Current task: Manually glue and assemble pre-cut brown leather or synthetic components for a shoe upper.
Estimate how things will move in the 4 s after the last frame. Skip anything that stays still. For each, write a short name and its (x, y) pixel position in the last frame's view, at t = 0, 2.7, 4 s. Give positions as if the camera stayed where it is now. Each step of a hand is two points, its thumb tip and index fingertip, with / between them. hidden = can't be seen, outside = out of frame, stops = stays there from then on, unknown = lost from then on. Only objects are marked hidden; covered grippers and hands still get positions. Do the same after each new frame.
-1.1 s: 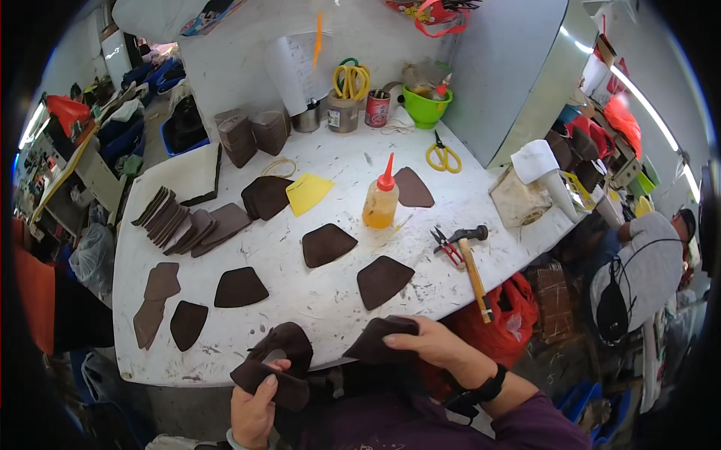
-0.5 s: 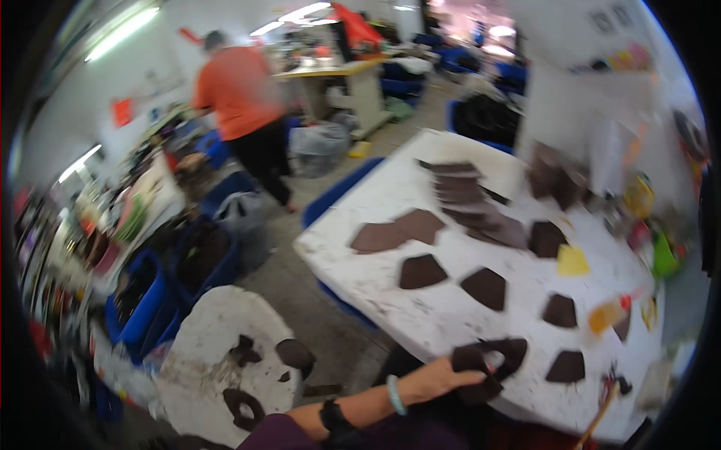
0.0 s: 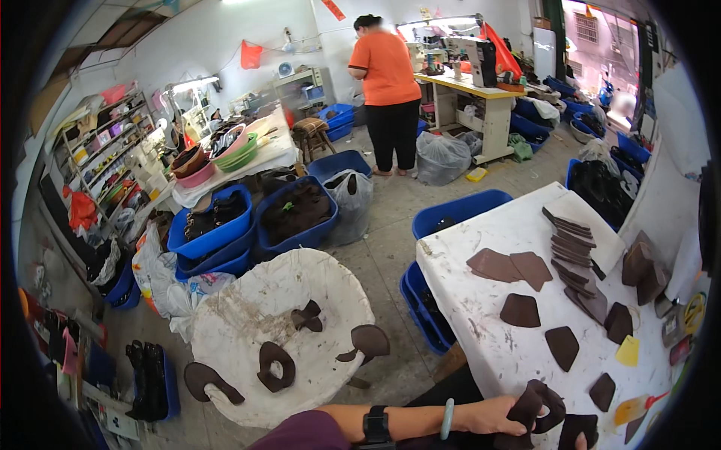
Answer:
brown shoe upper with bow: (534, 407) (531, 387) (528, 399)
glue bottle with red nozzle: (633, 409) hidden (478, 240)
left hand: (523, 432)/(542, 411) (507, 411)/(526, 396) (506, 419)/(518, 412)

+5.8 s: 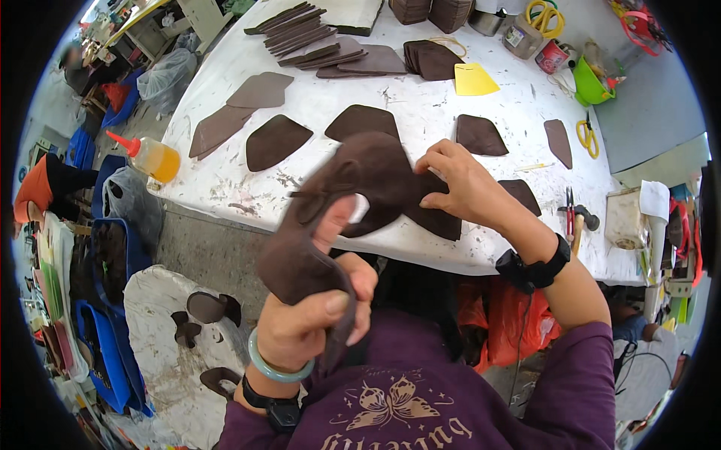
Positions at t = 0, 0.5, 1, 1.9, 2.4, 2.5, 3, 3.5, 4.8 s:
brown shoe upper with bow: (338, 197) (361, 206) (360, 186) (360, 186) (358, 192) (359, 194) (368, 211) (364, 201) (361, 217)
brown leather heel panel: (434, 208) (459, 230) (422, 276) (404, 300) (407, 292) (410, 292) (440, 284) (437, 280) (424, 292)
left hand: (340, 300)/(339, 203) (355, 216)/(359, 201) (391, 291)/(392, 264) (370, 293)/(359, 287) (329, 260)/(322, 250) (333, 255)/(331, 252) (380, 265)/(381, 262) (373, 244)/(376, 243) (380, 254)/(374, 251)
right hand: (429, 198)/(426, 171) (483, 223)/(495, 213) (435, 274)/(443, 258) (430, 269)/(394, 274) (412, 282)/(405, 271) (418, 282)/(412, 270) (450, 272)/(449, 253) (445, 266)/(442, 249) (432, 275)/(428, 267)

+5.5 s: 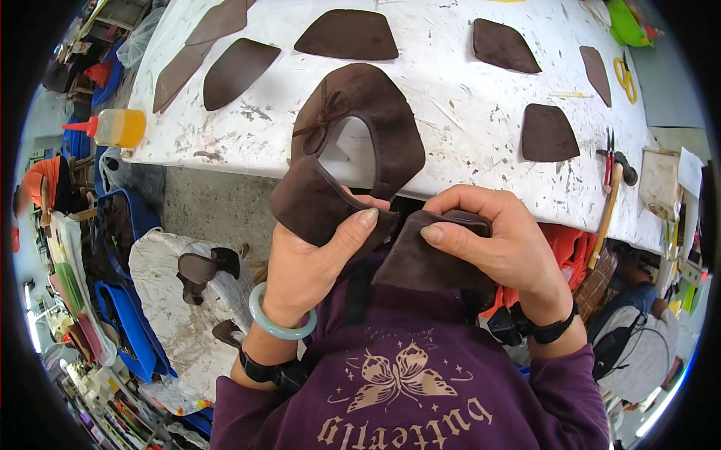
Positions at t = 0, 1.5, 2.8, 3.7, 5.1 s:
brown shoe upper with bow: (344, 157) (349, 160) (341, 167) (318, 151) (315, 150)
brown leather heel panel: (426, 256) (418, 253) (411, 249) (327, 267) (300, 271)
left hand: (374, 215)/(364, 198) (378, 225)/(374, 206) (376, 240)/(361, 216) (307, 273)/(277, 243) (285, 257)/(260, 244)
right hand: (430, 231)/(427, 221) (423, 230)/(420, 221) (404, 231)/(401, 218) (347, 230)/(345, 223) (307, 211)/(307, 193)

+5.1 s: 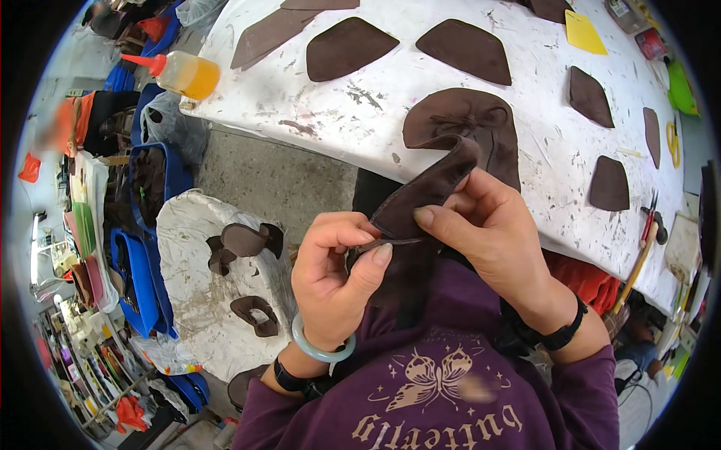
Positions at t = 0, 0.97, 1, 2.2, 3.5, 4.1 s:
left hand: (383, 253)/(362, 235) (395, 263)/(375, 249) (395, 264)/(375, 249) (400, 274)/(392, 259) (395, 254)/(382, 236) (393, 240)/(385, 208)

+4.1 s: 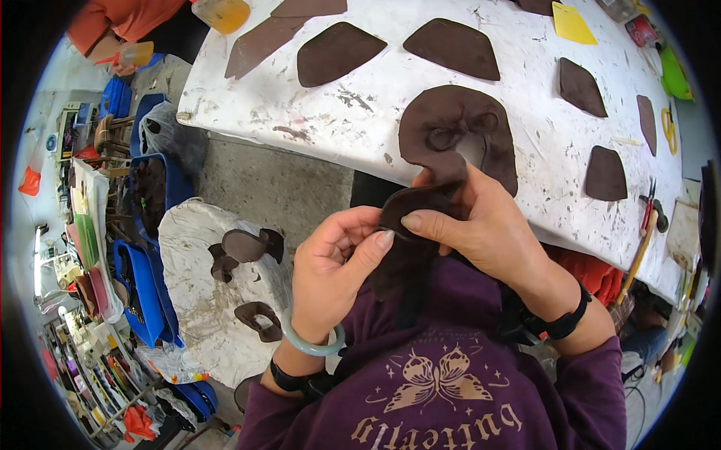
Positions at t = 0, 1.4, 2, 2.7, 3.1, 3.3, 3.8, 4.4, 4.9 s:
brown shoe upper with bow: (453, 160) (451, 170) (453, 165) (458, 157) (466, 159) (466, 159) (466, 164) (469, 167) (467, 170)
brown leather heel panel: (402, 264) (404, 278) (415, 299) (403, 277) (402, 261) (408, 251) (405, 254) (414, 260) (415, 265)
left hand: (388, 240)/(379, 208) (384, 252)/(376, 234) (365, 253)/(384, 249) (383, 250)/(372, 221) (377, 247)/(370, 231) (391, 253)/(377, 244) (387, 243)/(374, 235) (397, 249)/(385, 238) (398, 243)/(389, 225)
right hand: (415, 218)/(425, 189) (427, 249)/(419, 195) (431, 252)/(418, 196) (429, 234)/(426, 181) (415, 219)/(405, 199) (411, 200)/(410, 185) (410, 214)/(408, 210) (415, 219)/(417, 212) (416, 225)/(415, 217)

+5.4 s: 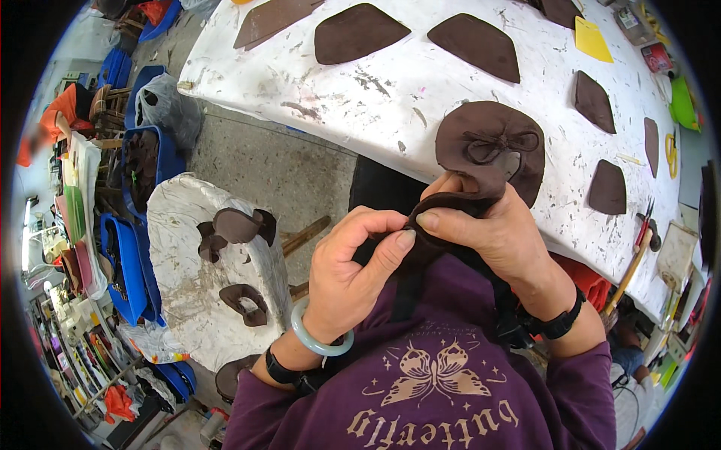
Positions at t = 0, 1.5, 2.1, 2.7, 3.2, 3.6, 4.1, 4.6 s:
brown shoe upper with bow: (484, 166) (483, 164) (475, 145) (517, 104) (574, 133) (576, 130) (562, 130) (561, 129)
brown leather heel panel: (421, 256) (457, 286) (457, 285) (424, 191) (495, 178) (529, 204) (502, 216) (501, 220)
left hand: (406, 238)/(401, 226) (444, 252)/(445, 213) (423, 225)/(445, 202) (428, 153)/(471, 59) (515, 232)/(548, 194) (509, 188)/(531, 158) (520, 182)/(501, 152) (523, 180)/(509, 152)
right hand: (427, 218)/(424, 212) (473, 270)/(478, 256) (526, 251)/(513, 193) (533, 233)/(540, 207) (555, 237)/(565, 222) (533, 226)/(560, 198) (518, 248)/(528, 224) (529, 237)/(539, 207)

